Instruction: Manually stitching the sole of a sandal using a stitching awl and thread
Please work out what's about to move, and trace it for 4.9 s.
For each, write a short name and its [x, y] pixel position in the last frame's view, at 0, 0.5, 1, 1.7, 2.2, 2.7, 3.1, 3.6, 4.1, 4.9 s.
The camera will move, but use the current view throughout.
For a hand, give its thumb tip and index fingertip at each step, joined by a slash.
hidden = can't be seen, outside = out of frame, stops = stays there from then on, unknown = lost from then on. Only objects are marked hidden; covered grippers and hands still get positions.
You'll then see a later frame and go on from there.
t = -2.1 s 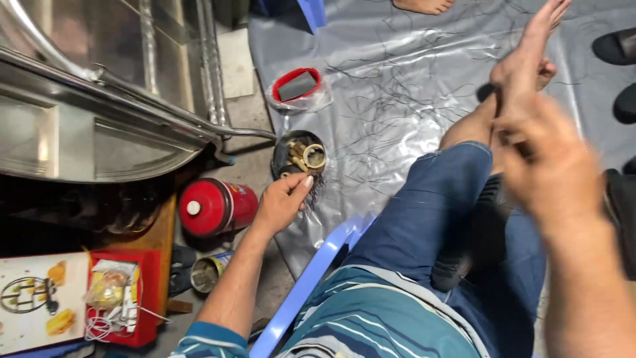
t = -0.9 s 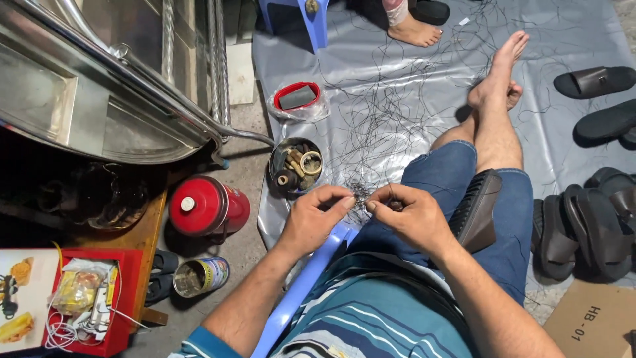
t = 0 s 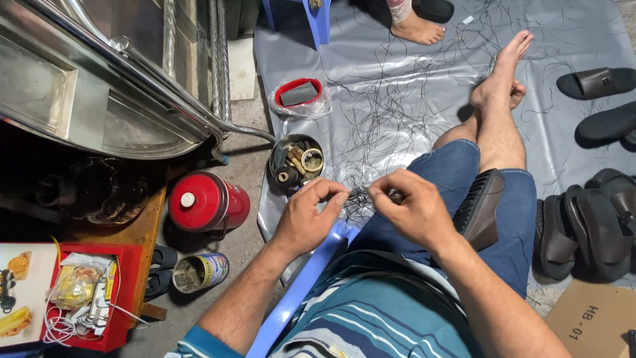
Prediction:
brown slide sandal with ribbed black sole: [479, 211] [479, 211] [479, 211] [479, 211] [479, 211] [479, 211] [495, 208] [478, 216] [480, 212] [491, 201]
wooden-handled stitching awl: [394, 196] hidden hidden [440, 168] hidden hidden hidden hidden hidden [482, 273]
black thread: [358, 201] [354, 174] [356, 164] hidden hidden hidden hidden hidden hidden hidden
left hand: [345, 196]/[349, 192] [278, 164]/[271, 145] [263, 169]/[273, 161] [316, 201]/[304, 168] [400, 240]/[410, 230] [329, 184]/[336, 168] [475, 255]/[467, 206] [460, 266]/[448, 220] [466, 262]/[456, 214] [456, 257]/[474, 217]
right hand: [373, 192]/[371, 191] [385, 174]/[386, 177] [439, 148]/[441, 149] [437, 173]/[428, 155] [484, 240]/[482, 229] [537, 249]/[530, 248] [568, 145]/[566, 142] [578, 105]/[575, 95] [575, 111]/[571, 104] [471, 266]/[466, 261]

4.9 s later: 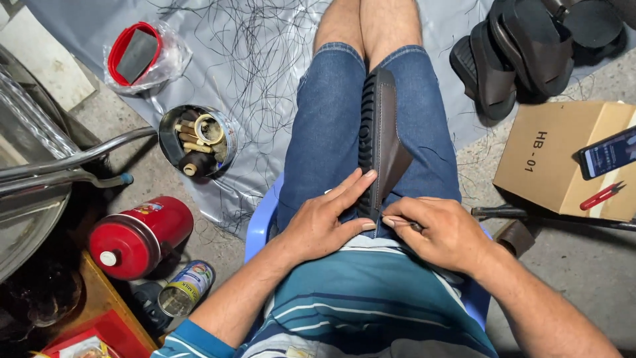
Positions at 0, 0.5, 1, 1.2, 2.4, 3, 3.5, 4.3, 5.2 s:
wooden-handled stitching awl: [405, 224] hidden hidden hidden hidden hidden hidden [423, 196] [430, 188]
black thread: hidden hidden hidden hidden [364, 201] [363, 195] [374, 192] [394, 186] [390, 189]
left hand: [370, 227]/[372, 172] [369, 228]/[369, 174] [369, 224]/[373, 176] [368, 223]/[372, 175] [354, 213]/[358, 201] [357, 206]/[357, 184] [364, 207]/[385, 182] [385, 202]/[386, 196] [374, 196]/[377, 189]
right hand: [392, 221]/[386, 218] [420, 217]/[393, 190] [416, 211]/[383, 197] [418, 211]/[383, 198] [399, 213]/[387, 204] [394, 214]/[384, 204] [461, 220]/[425, 186] [396, 204]/[388, 183] [403, 190]/[402, 186]

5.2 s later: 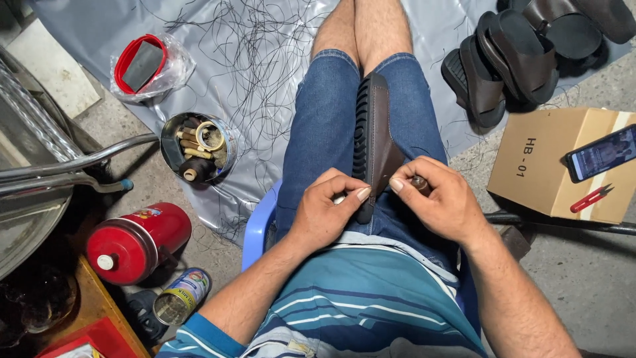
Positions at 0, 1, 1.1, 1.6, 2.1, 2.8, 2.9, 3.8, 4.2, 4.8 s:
wooden-handled stitching awl: [418, 183] hidden hidden [399, 192] [401, 196] hidden hidden hidden hidden hidden
brown slide sandal with black footbed: [520, 57] [520, 57] [520, 57] [520, 57] [520, 57] [537, 34] [530, 32] [441, 117] [441, 117] hidden
left hand: [366, 191]/[369, 185] [361, 222]/[366, 220] [360, 223]/[366, 220] [338, 247]/[349, 251] [352, 207]/[359, 189] [272, 165]/[272, 151] [281, 162]/[283, 149] [345, 178]/[351, 157] [368, 211]/[361, 184] [363, 211]/[362, 191]
right hand: [393, 185]/[393, 182] [562, 181]/[556, 158] [458, 202]/[449, 171] [382, 191]/[377, 186] [380, 191]/[377, 189] [522, 77]/[531, 53] [522, 67]/[535, 41] [459, 104]/[462, 97] [398, 204]/[388, 189] [402, 192]/[376, 186]

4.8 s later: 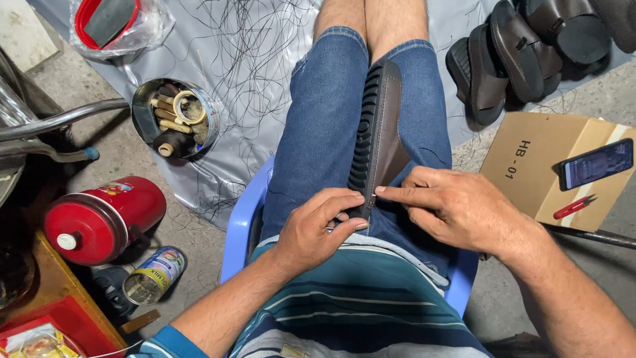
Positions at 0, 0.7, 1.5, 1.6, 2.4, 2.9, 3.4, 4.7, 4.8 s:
brown slide sandal with ribbed black sole: [379, 137] [380, 140] [379, 141] [378, 143] [381, 139] [388, 132] [386, 143] stops
black thread: hidden hidden hidden [355, 204] [378, 200] [394, 197] hidden [383, 190] hidden
left hand: [363, 219]/[364, 198] [366, 219]/[368, 197] [353, 219]/[364, 206] [331, 215]/[339, 208] [349, 205]/[384, 181] [383, 198]/[388, 191] [367, 221]/[373, 217] [353, 207]/[367, 192] [343, 209]/[360, 191]
right hand: [407, 203]/[380, 194] [412, 210]/[381, 195] [394, 205]/[385, 197] [395, 208]/[386, 195] [435, 217]/[406, 185] [409, 212]/[402, 180] [405, 203]/[399, 198] [390, 193]/[390, 188] [401, 211]/[396, 186]

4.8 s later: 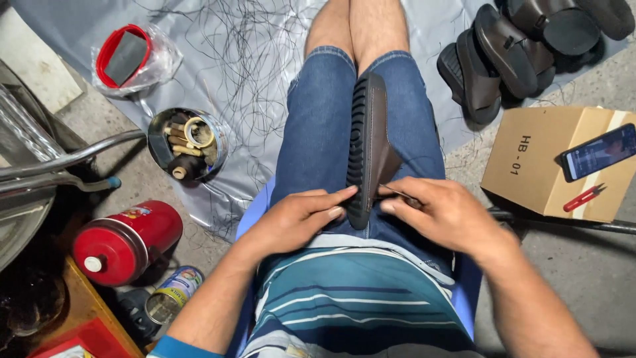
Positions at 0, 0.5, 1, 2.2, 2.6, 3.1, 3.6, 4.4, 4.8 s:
brown slide sandal with ribbed black sole: [372, 147] [367, 140] [367, 137] [364, 133] [364, 125] [370, 135] [368, 140] [366, 142] [372, 142]
wooden-handled stitching awl: [407, 200] [382, 192] hidden hidden hidden [466, 180] [418, 195] [415, 198] [414, 200]
black thread: hidden hidden hidden hidden hidden [399, 181] [375, 196] stops
left hand: [335, 209]/[351, 190] [362, 213]/[354, 187] [363, 214]/[361, 192] [341, 200]/[362, 171] [376, 207]/[377, 173] [370, 186]/[373, 179] [359, 200]/[363, 196] [360, 217]/[364, 211] [335, 206]/[347, 190]
right hand: [390, 206]/[384, 183] [405, 193]/[373, 184] [400, 201]/[374, 182] [382, 199]/[369, 182] [443, 197]/[411, 166] [436, 178]/[468, 134] [384, 202]/[385, 206] [462, 189]/[457, 174] [393, 200]/[388, 188]

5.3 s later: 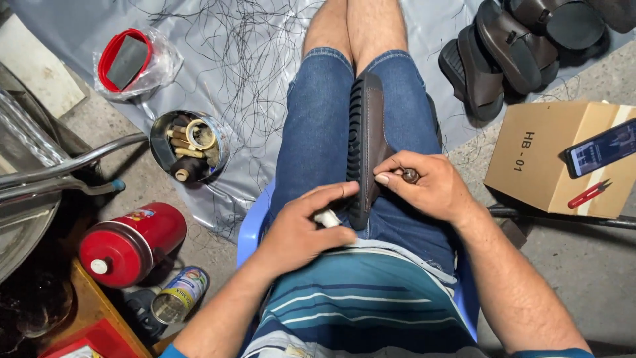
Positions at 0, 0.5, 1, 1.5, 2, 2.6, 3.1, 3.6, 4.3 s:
wooden-handled stitching awl: [408, 175] [420, 186] [387, 190] [378, 188] hidden hidden hidden hidden hidden
black thread: hidden hidden hidden [384, 198] hidden hidden hidden [339, 198] hidden
left hand: [355, 239]/[352, 193] [318, 199]/[334, 193] [362, 217]/[353, 188] [364, 217]/[357, 190] [363, 215]/[362, 194] [364, 231]/[359, 195] [362, 226]/[361, 198] [313, 211]/[319, 209] [337, 200]/[369, 174]
right hand: [381, 179]/[380, 173] [395, 203]/[387, 165] [401, 200]/[375, 180] [406, 190]/[372, 182] [397, 196]/[373, 183] [389, 198]/[372, 187] [398, 196]/[372, 184] [380, 201]/[371, 186] [394, 203]/[377, 188]

